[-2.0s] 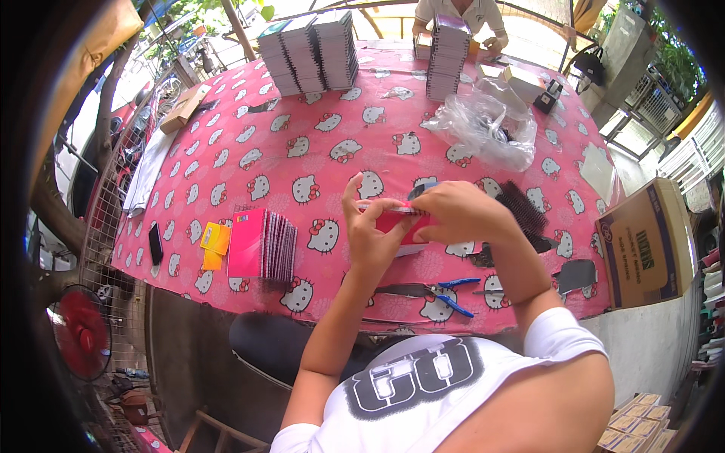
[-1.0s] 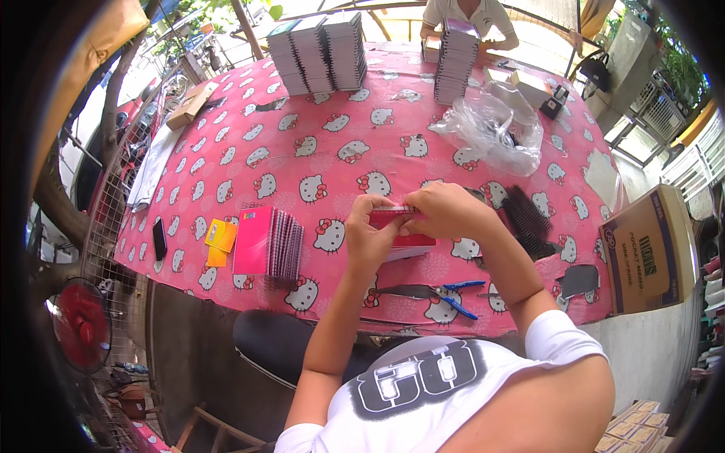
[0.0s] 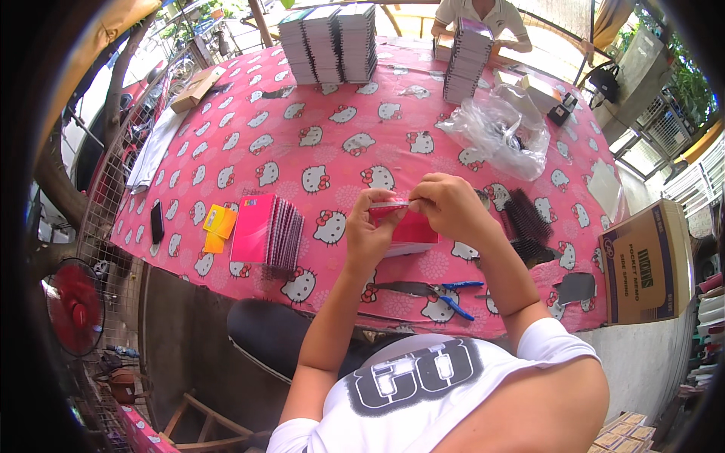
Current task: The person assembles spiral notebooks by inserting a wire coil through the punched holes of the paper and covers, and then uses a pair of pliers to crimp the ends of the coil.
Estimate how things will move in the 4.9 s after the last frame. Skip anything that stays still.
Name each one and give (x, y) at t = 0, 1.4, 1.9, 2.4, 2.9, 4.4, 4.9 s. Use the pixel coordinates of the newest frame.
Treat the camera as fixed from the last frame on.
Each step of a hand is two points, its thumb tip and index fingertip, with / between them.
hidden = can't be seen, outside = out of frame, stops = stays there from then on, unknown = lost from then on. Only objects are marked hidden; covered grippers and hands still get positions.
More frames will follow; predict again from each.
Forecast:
blue-handled pliers: (449, 294) (449, 294) (449, 294) (449, 294) (449, 294) (447, 292) (439, 262)
black wire coil: (401, 204) (403, 201) (402, 204) (405, 207) (397, 206) (405, 203) (415, 214)
left hand: (402, 209)/(391, 194) (401, 211)/(388, 197) (400, 211)/(390, 198) (398, 213)/(390, 204) (395, 211)/(387, 198) (399, 218)/(386, 211) (408, 248)/(404, 239)
right hand: (415, 205)/(414, 201) (409, 211)/(411, 193) (409, 208)/(411, 201) (424, 200)/(432, 192) (405, 237)/(411, 209) (448, 302)/(451, 273) (438, 279)/(443, 246)

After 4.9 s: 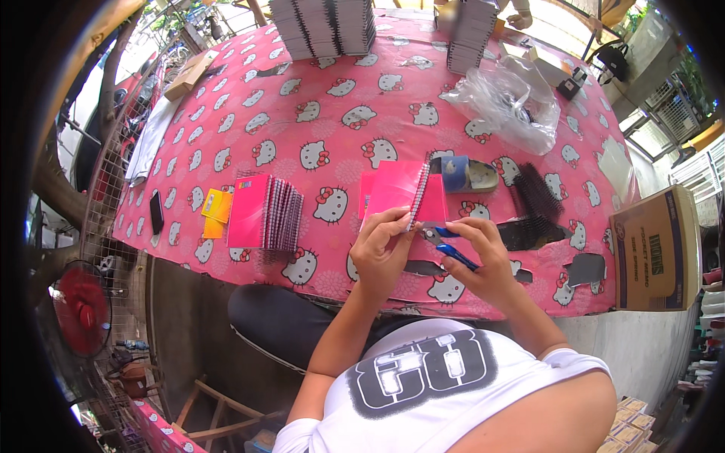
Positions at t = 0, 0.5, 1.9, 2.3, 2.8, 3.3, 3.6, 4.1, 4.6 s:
pink notebook: (399, 193) (393, 196) (245, 210) stops
pink notebook: (432, 202) (432, 202) (411, 191) (395, 202) (391, 196) stops
blue-handled pliers: (446, 242) (415, 254) (463, 268) stops
black wire coil: (420, 190) (399, 192) hidden hidden hidden hidden hidden hidden hidden
black wire coil: hidden hidden hidden hidden (511, 188) (460, 191) (460, 192) (442, 193) (429, 195)
left hand: (413, 227)/(408, 218) (379, 222)/(374, 229) (352, 191)/(308, 168) (394, 198)/(387, 171) (414, 197)/(409, 190) (417, 203)/(407, 188) (417, 202)/(405, 188) (412, 206)/(408, 188) (412, 205)/(409, 190)
right hand: (445, 260)/(451, 225) (428, 260)/(413, 250) (423, 189)/(438, 172) (404, 205)/(417, 190) (505, 191)/(512, 188) (454, 206)/(449, 189) (446, 201)/(442, 185) (429, 198)/(436, 181) (423, 195)/(435, 192)

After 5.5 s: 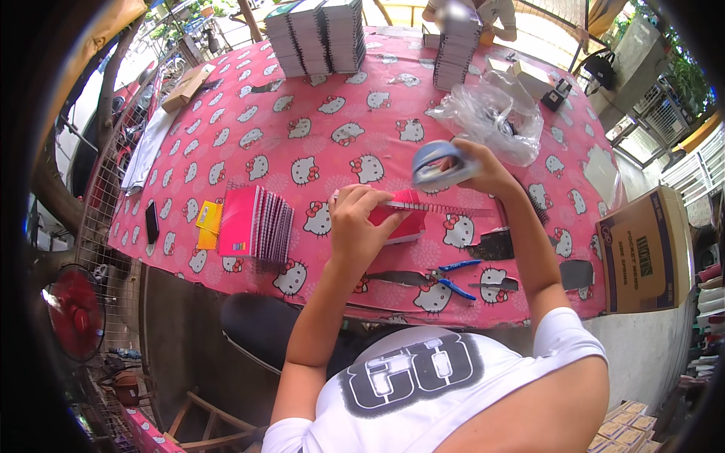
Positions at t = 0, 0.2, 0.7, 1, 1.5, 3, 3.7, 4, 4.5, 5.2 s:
pink notebook: (383, 211) (384, 213) (385, 216) (388, 214) (358, 185) (240, 216) (246, 214) (240, 219) stops
pink notebook: (406, 224) (406, 224) (406, 224) (406, 224) (406, 224) (406, 224) (406, 224) (406, 224) (406, 224) (385, 217)
blue slipper: (445, 165) (451, 160) (418, 170) (385, 164) (445, 194) stops
black wire coil: (439, 208) (436, 207) (410, 205) (395, 201) (374, 168) hidden hidden hidden hidden hidden
left hand: (400, 214)/(388, 199) (395, 214)/(379, 197) (367, 209)/(353, 191) (355, 211)/(347, 195) (367, 217)/(361, 213) (246, 194)/(245, 170) (200, 243)/(219, 226) (195, 317)/(248, 272) (232, 393)/outside (258, 381)/outside
right hand: (450, 183)/(444, 160) (442, 184)/(438, 163) (422, 186)/(412, 159) (410, 180)/(401, 158) (458, 252)/(465, 220) (379, 256)/(373, 231) (282, 189)/(252, 169) (395, 186)/(389, 151) (459, 216)/(461, 192) (408, 207)/(423, 186)

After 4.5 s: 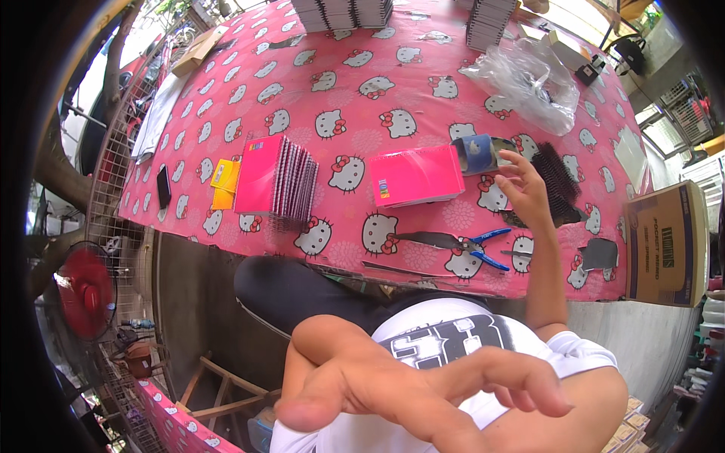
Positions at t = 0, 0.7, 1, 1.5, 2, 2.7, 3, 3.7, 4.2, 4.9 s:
pink notebook: (416, 174) (422, 174) (429, 170) (428, 165) (426, 158) (430, 161) (428, 162) (435, 162) (429, 165) (428, 165)
blue slipper: (483, 154) (483, 154) (483, 154) (483, 154) (492, 154) (499, 148) stops
black wire coil: hidden hidden hidden hidden hidden (545, 159) (498, 167) (549, 198) (503, 169) (500, 155)
left hand: (258, 388)/outside (290, 371)/outside (263, 381)/outside (405, 179)/(382, 137) (445, 170)/(442, 162) (452, 167)/(443, 157) (453, 165)/(445, 158) (448, 166)/(440, 154) (448, 168)/(443, 157) (453, 166)/(445, 160)
right hand: (497, 178)/(500, 153) (444, 164)/(459, 144) (454, 161)/(466, 144) (451, 168)/(467, 154) (509, 167)/(521, 159) (541, 167)/(539, 156) (495, 163)/(490, 154) (555, 187)/(550, 178) (489, 175)/(489, 160) (487, 162)/(485, 148)

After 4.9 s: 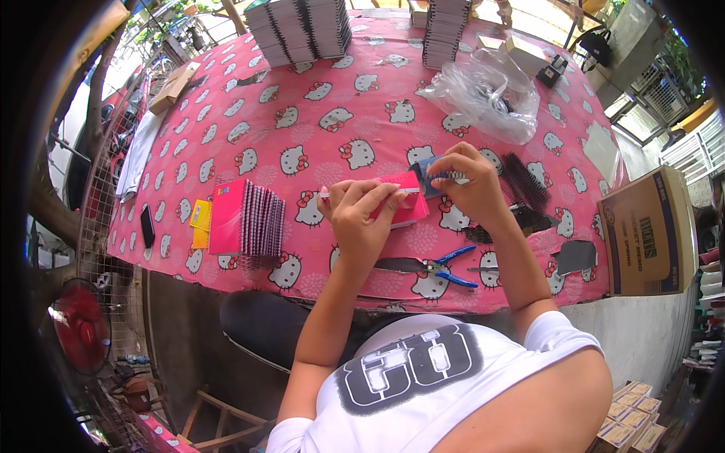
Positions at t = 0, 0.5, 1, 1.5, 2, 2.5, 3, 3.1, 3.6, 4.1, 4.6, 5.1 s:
pink notebook: (372, 198) (370, 198) (371, 197) (371, 198) (373, 200) (382, 196) (380, 197) (380, 198) (380, 195) (371, 189) (377, 199) (297, 184)
blue-handled pliers: (447, 266) (447, 266) (447, 266) (447, 266) (447, 266) (447, 266) (447, 266) (447, 266) (447, 266) (442, 270) (420, 240) (424, 252)
blue slipper: (436, 174) (436, 174) (436, 174) (436, 174) (444, 173) (431, 152) (444, 134) (412, 152) (389, 136) (443, 177) stops
black wire coil: (449, 177) (429, 184) (417, 189) (406, 191) (422, 195) (433, 186) (421, 187) (416, 184) (386, 177) (397, 185) (399, 196) hidden
left hand: (402, 194)/(393, 189) (400, 194)/(393, 186) (393, 198)/(391, 183) (389, 199)/(389, 188) (391, 200)/(375, 185) (397, 194)/(381, 182) (385, 188)/(368, 174) (380, 190)/(361, 171) (343, 192)/(334, 171) (394, 224)/(385, 219) (393, 228)/(385, 224) (259, 210)/(260, 225)
right hand: (438, 184)/(432, 172) (427, 194)/(425, 184) (407, 191)/(415, 178) (414, 181)/(419, 175) (476, 190)/(481, 159) (451, 160)/(442, 145) (434, 159)/(426, 138) (428, 162)/(415, 139) (416, 153)/(411, 134) (447, 280)/(446, 251) (422, 254)/(419, 224) (420, 264)/(418, 248)

